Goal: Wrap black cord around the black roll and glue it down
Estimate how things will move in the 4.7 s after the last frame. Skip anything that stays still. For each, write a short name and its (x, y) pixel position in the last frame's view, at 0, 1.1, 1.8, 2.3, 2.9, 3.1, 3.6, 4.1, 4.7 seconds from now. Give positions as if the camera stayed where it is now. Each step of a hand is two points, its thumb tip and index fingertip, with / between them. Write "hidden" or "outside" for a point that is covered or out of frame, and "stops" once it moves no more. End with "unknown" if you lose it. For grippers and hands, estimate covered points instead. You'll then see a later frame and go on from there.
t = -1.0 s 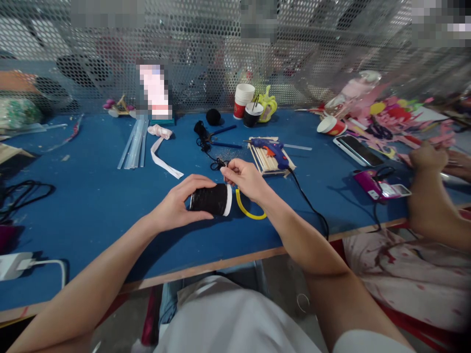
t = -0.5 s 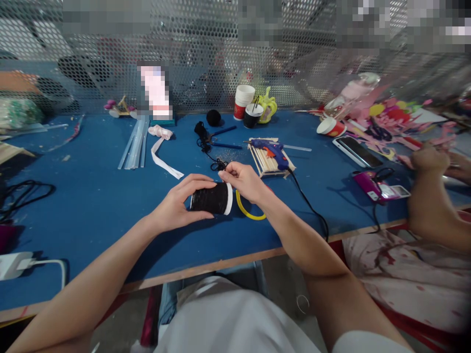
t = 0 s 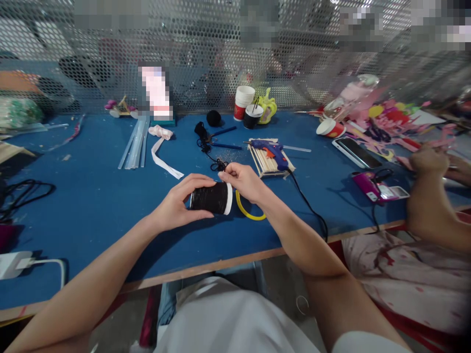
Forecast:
black roll with white rim: (211, 198) (203, 187) (201, 185) (205, 194) (211, 203) (209, 200) (202, 189) (200, 188) (197, 187)
blue hot glue gun: (272, 151) (272, 151) (272, 151) (272, 151) (272, 151) (272, 151) (270, 150) (276, 140) (251, 164)
black cord: (219, 165) (217, 165) (212, 165) (209, 165) (201, 168) (200, 167) stops
left hand: (211, 216)/(216, 185) (208, 203)/(206, 175) (205, 193)/(201, 172) (208, 198)/(204, 179) (214, 211)/(215, 187) (212, 205)/(212, 185) (205, 195)/(204, 176) (203, 194)/(202, 176) (201, 194)/(200, 175)
right hand: (218, 174)/(227, 180) (227, 164)/(226, 180) (224, 169)/(219, 172) (224, 169)/(208, 174) (219, 165)/(202, 180) (220, 165)/(218, 173) (273, 158)/(277, 160) (276, 154)/(283, 147) (242, 176)/(246, 182)

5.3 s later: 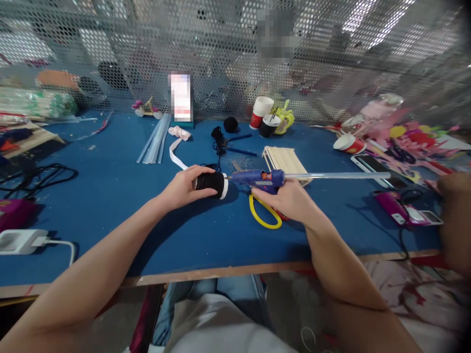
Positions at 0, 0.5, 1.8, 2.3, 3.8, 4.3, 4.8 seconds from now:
blue hot glue gun: (260, 180) (258, 183) (255, 190) (258, 185) (256, 190) (260, 185) (256, 180)
right hand: (255, 190)/(261, 196) (255, 194)/(253, 194) (256, 196)/(254, 199) (257, 191)/(254, 190) (256, 198)/(258, 201) (257, 193)/(256, 194) (254, 188)/(255, 189)

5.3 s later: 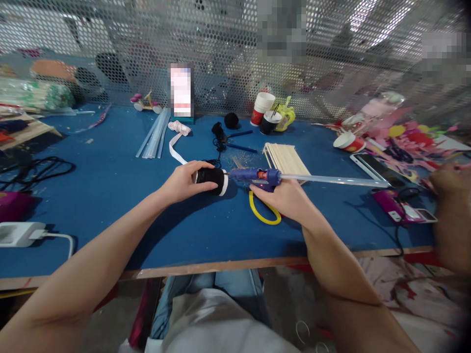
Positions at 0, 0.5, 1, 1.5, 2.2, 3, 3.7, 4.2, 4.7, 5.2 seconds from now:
black roll with white rim: (211, 180) (209, 179) (210, 179) (213, 179) (222, 188) (222, 190) (218, 184) (218, 185) (221, 186) (222, 185)
blue hot glue gun: (258, 178) (256, 182) (272, 166) (283, 149) (287, 155) stops
black cord: (219, 160) (219, 160) (219, 160) (219, 160) (220, 159) (224, 163) stops
left hand: (216, 185)/(214, 169) (214, 181)/(211, 168) (214, 181)/(211, 167) (216, 184)/(215, 167) (224, 203)/(227, 166) (224, 203)/(226, 167) (220, 185)/(217, 172) (220, 187)/(217, 173) (221, 195)/(221, 173) (221, 197)/(223, 172)
right hand: (254, 186)/(254, 186) (254, 191)/(255, 193) (262, 178)/(265, 178) (282, 151)/(290, 160) (227, 165)/(221, 179) (227, 178)/(231, 180) (242, 165)/(238, 156) (240, 165)/(238, 159) (237, 167)/(233, 162) (236, 169)/(232, 165)

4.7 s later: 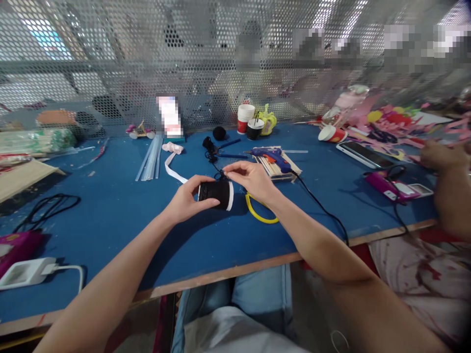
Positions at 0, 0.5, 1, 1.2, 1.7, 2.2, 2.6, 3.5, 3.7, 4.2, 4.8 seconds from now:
black roll with white rim: (216, 194) (216, 193) (216, 196) (216, 196) (215, 195) (215, 198) (214, 197) (211, 188) (212, 189) (217, 198) (225, 211)
black cord: (219, 174) (219, 172) (219, 173) (219, 174) (218, 174) (218, 174) (218, 175) (214, 171) (213, 173) (215, 176) (208, 178)
left hand: (218, 202)/(215, 182) (218, 205)/(216, 181) (218, 206)/(216, 183) (218, 206)/(216, 182) (217, 207)/(217, 183) (216, 211)/(217, 187) (216, 210)/(216, 187) (215, 193)/(212, 178) (216, 195)/(213, 179) (221, 206)/(217, 187) (226, 223)/(228, 197)
right hand: (228, 174)/(224, 171) (227, 176)/(223, 173) (226, 182)/(222, 179) (225, 181)/(222, 178) (226, 182)/(222, 178) (224, 184)/(220, 181) (224, 177)/(224, 174) (230, 168)/(221, 170) (231, 165)/(218, 175) (229, 161)/(215, 171) (225, 156)/(211, 179)

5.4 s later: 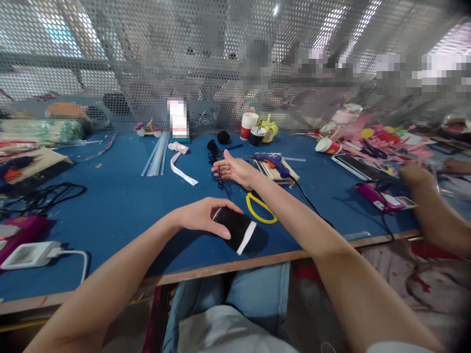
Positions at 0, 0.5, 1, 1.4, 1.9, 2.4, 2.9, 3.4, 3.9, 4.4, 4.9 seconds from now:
black roll with white rim: (235, 228) (229, 241) (211, 189) (213, 195) (210, 191) stops
blue hot glue gun: (273, 162) (273, 162) (273, 162) (271, 160) (253, 167) (247, 180) (245, 184) stops
left hand: (231, 238)/(244, 216) (223, 249)/(242, 230) (214, 199)/(216, 180) (216, 202)/(217, 184) (213, 199)/(213, 181) (211, 195)/(211, 182) (212, 194)/(210, 182) (212, 194)/(210, 182) (211, 194)/(210, 182) (212, 196)/(210, 183) (211, 199)/(211, 183)
right hand: (225, 148)/(215, 165) (199, 149)/(208, 153) (275, 156)/(276, 158) (276, 167)/(279, 164) (251, 179)/(252, 182) (248, 190)/(258, 195) (249, 195)/(258, 200) (250, 196)/(252, 198) (251, 196)/(253, 199) stops

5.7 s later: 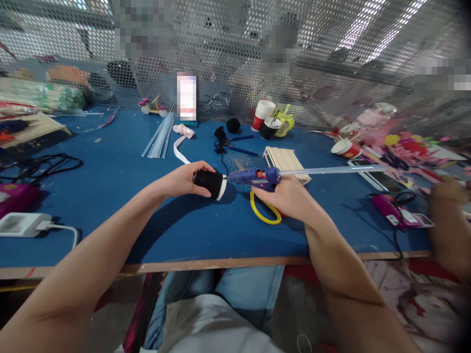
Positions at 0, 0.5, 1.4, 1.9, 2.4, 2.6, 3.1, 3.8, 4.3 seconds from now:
blue hot glue gun: (257, 177) (256, 177) (256, 184) (260, 176) (257, 178) (257, 180) (255, 183) (255, 175) (275, 155)
right hand: (256, 187)/(269, 196) (255, 188)/(270, 195) (256, 195)/(262, 200) (256, 186)/(267, 193) (255, 188)/(271, 195) (255, 190)/(269, 197) (256, 194)/(260, 199) (255, 185)/(271, 193) (267, 171)/(269, 171)

